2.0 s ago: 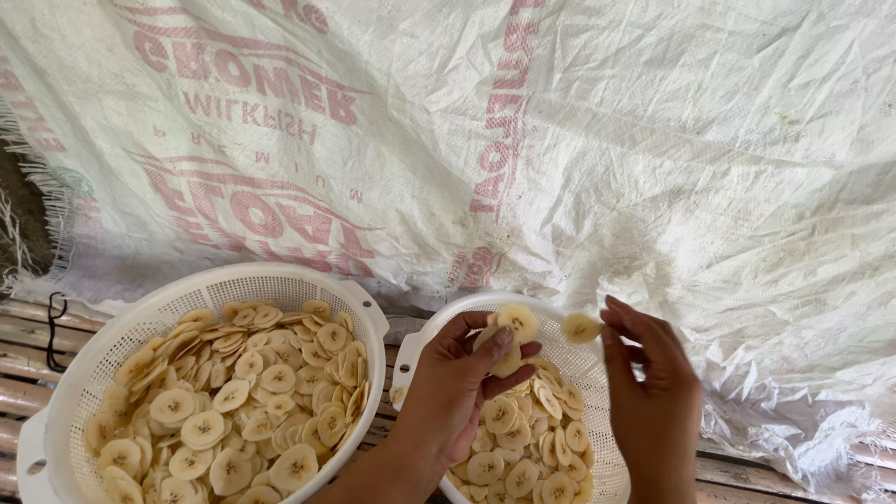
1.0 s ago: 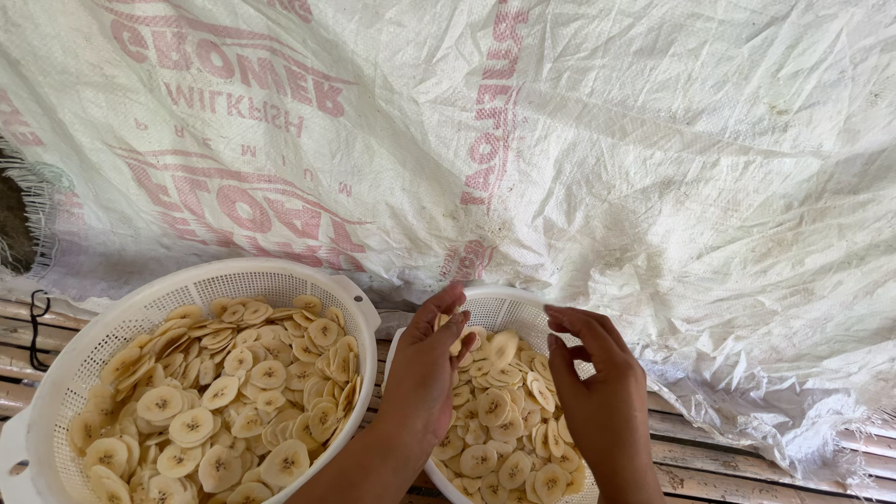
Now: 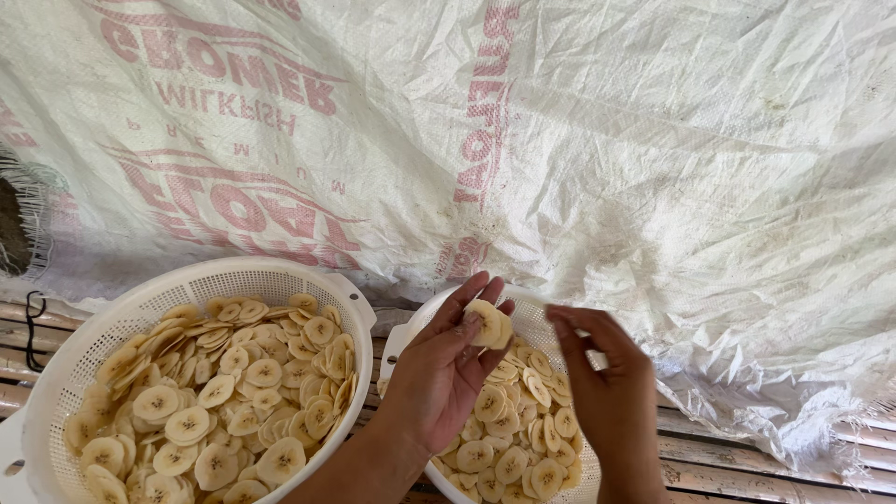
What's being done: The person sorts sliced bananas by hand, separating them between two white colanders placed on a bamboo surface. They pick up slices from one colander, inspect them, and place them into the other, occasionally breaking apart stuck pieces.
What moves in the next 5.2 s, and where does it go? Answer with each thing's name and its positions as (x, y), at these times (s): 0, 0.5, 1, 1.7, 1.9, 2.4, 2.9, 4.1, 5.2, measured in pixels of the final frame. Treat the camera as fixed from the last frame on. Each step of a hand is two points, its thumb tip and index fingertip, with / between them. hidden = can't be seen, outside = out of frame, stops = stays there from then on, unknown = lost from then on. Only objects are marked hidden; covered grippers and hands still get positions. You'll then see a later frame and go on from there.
bunch of banana slices: (487, 325) (517, 344) (525, 326) hidden hidden hidden hidden hidden hidden
bunch of banana slices: hidden hidden hidden hidden hidden (153, 400) (140, 358) (501, 328) (488, 321)
left hand: (473, 315)/(485, 281) (501, 333)/(509, 301) (500, 331)/(498, 316) (256, 306)/(268, 272) (127, 389)/(179, 358) (125, 438)/(153, 397) (158, 361)/(154, 330) (493, 329)/(509, 301) (474, 313)/(491, 295)
right hand: (561, 328)/(552, 317) (547, 351)/(541, 327) (572, 334)/(569, 321) (558, 339)/(544, 323) (548, 342)/(535, 324) (560, 342)/(546, 324) (569, 343)/(555, 325) (539, 344)/(529, 330) (579, 324)/(575, 310)

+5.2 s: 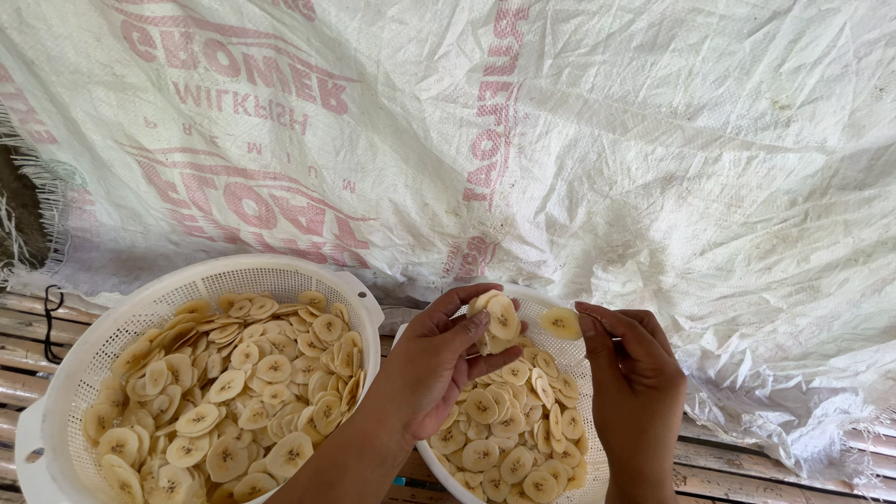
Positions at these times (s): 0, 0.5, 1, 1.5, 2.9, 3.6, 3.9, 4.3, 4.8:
bunch of banana slices: (496, 321) (503, 333) (505, 344) (502, 328) (495, 312) (498, 331) (518, 352) (506, 335) (462, 333)
left hand: (481, 312)/(499, 295) (484, 319)/(509, 301) (496, 326)/(511, 321) (497, 351)/(503, 311) (485, 330)/(502, 306) (488, 338)/(505, 322) (502, 356)/(508, 342) (493, 332)/(496, 326) (496, 337)/(496, 331)
right hand: (588, 325)/(583, 310) (533, 345)/(525, 324) (521, 351)/(523, 307) (574, 329)/(584, 295) (543, 328)/(533, 314) (565, 335)/(550, 320) (540, 348)/(534, 331) (529, 348)/(525, 326) (552, 341)/(545, 320)

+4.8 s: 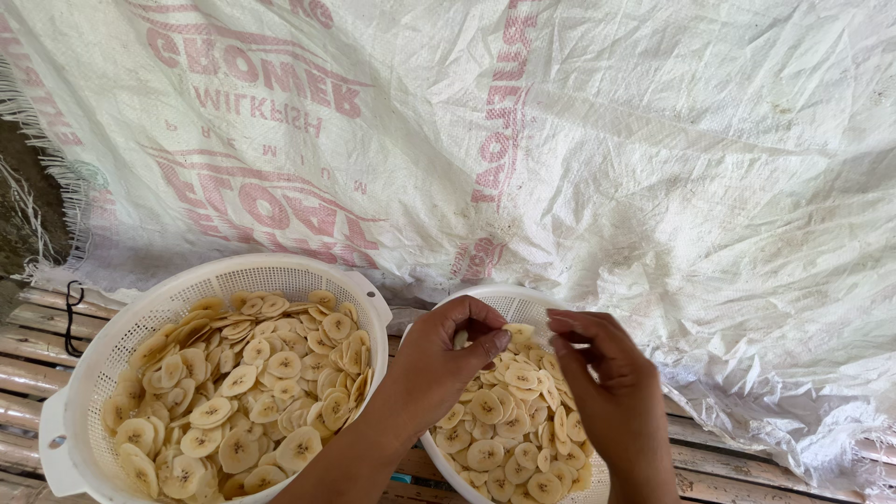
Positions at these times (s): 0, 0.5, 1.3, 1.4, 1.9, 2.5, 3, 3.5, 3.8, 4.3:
bunch of banana slices: (469, 336) (486, 343) hidden hidden hidden hidden hidden hidden hidden hidden
bunch of banana slices: hidden hidden (194, 378) (183, 385) (175, 362) (427, 331) (468, 338) (466, 354) stops
left hand: (503, 339)/(503, 334) (456, 292)/(488, 286) (174, 411)/(211, 368) (163, 417)/(198, 371) (182, 380)/(186, 358) (409, 325)/(425, 313) (449, 336)/(462, 316) (449, 348)/(464, 325) stops
right hand: (558, 344)/(551, 324) (527, 353)/(526, 334) (559, 344)/(554, 316) (561, 345)/(552, 318) (558, 341)/(549, 318) (491, 387)/(484, 357) (498, 369)/(497, 318) (491, 378)/(484, 333) (503, 373)/(492, 338) (515, 362)/(507, 333)

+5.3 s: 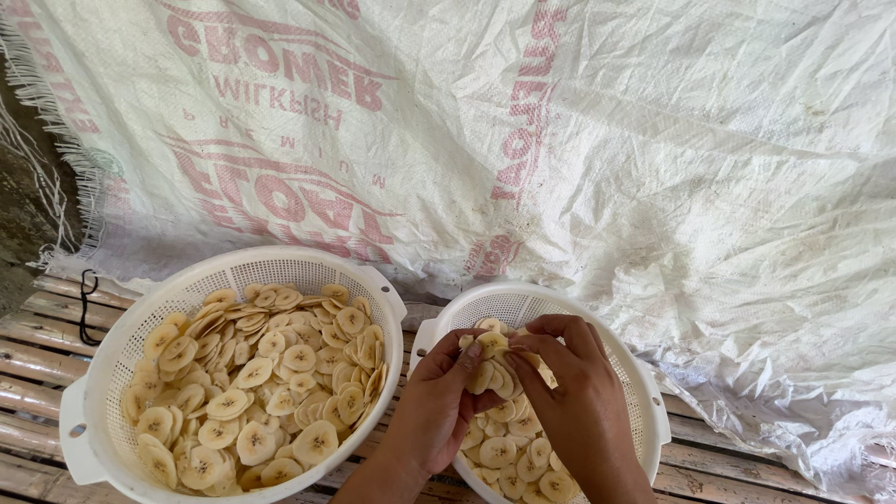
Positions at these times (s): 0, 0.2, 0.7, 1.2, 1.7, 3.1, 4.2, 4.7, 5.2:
bunch of banana slices: (489, 363) (490, 359) (496, 358) (484, 352) (482, 354) (505, 371) (487, 358) (487, 359) (475, 364)
left hand: (470, 342)/(490, 338) (471, 342)/(488, 338) (479, 346)/(500, 348) (458, 344)/(477, 331) (460, 349)/(478, 322) (493, 363)/(500, 347) (464, 351)/(481, 328) (482, 363)/(486, 328) (475, 355)/(485, 336)
right hand: (516, 362)/(517, 343) (523, 360)/(529, 353) (517, 356)/(517, 319) (574, 336)/(564, 324) (487, 380)/(488, 352) (523, 355)/(523, 342) (522, 376)/(514, 341) (560, 334)/(555, 331) (492, 374)/(489, 344)

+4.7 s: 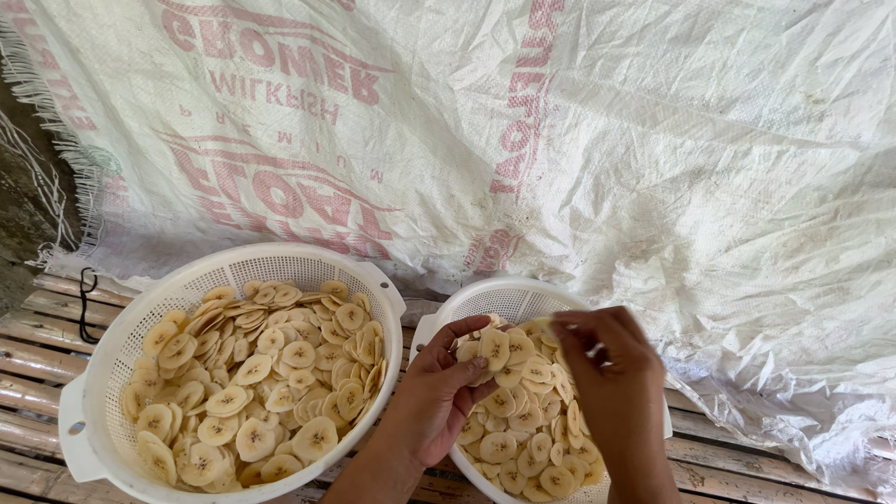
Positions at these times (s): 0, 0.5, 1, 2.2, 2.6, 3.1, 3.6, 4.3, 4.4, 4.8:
bunch of banana slices: (487, 354) (475, 360) (482, 368) (484, 355) (476, 352) (478, 357) (482, 353) (481, 357) (482, 357) (462, 346)
left hand: (482, 359)/(486, 323) (475, 350)/(485, 331) (483, 353)/(491, 347) (478, 348)/(487, 333) (492, 368)/(477, 315) (498, 373)/(480, 313) (498, 371)/(484, 322) (506, 375)/(490, 327) (505, 374)/(492, 326) (473, 342)/(479, 314)
right hand: (560, 329)/(555, 326) (492, 369)/(489, 339) (501, 366)/(497, 335) (582, 322)/(573, 304) (514, 370)/(507, 343) (503, 380)/(501, 356) (575, 328)/(570, 310) (603, 311)/(597, 287) (571, 321)/(566, 301) (551, 337)/(542, 321)

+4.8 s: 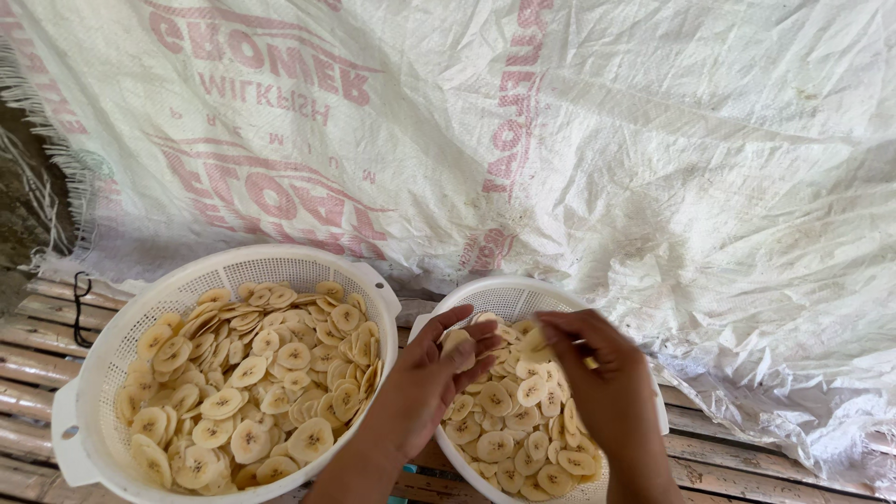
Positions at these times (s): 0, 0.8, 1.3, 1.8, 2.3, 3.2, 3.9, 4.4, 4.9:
bunch of banana slices: (458, 346) (482, 344) (472, 333) (501, 340) hidden hidden hidden hidden hidden
bunch of banana slices: hidden hidden hidden hidden (243, 319) (284, 232) (503, 326) (510, 326) (517, 344)
left hand: (468, 341)/(475, 314) (460, 343)/(481, 315) (452, 330)/(465, 301) (480, 351)/(469, 309) (217, 334)/(258, 301) (270, 220)/(273, 213) (492, 309)/(507, 305) (497, 301)/(509, 300) (496, 309)/(515, 316)
right hand: (546, 336)/(537, 320) (493, 367)/(484, 343) (567, 325)/(568, 304) (524, 354)/(516, 337) (558, 327)/(564, 299) (536, 336)/(528, 316) (531, 336)/(530, 315) (576, 322)/(573, 299) (595, 319)/(588, 302)

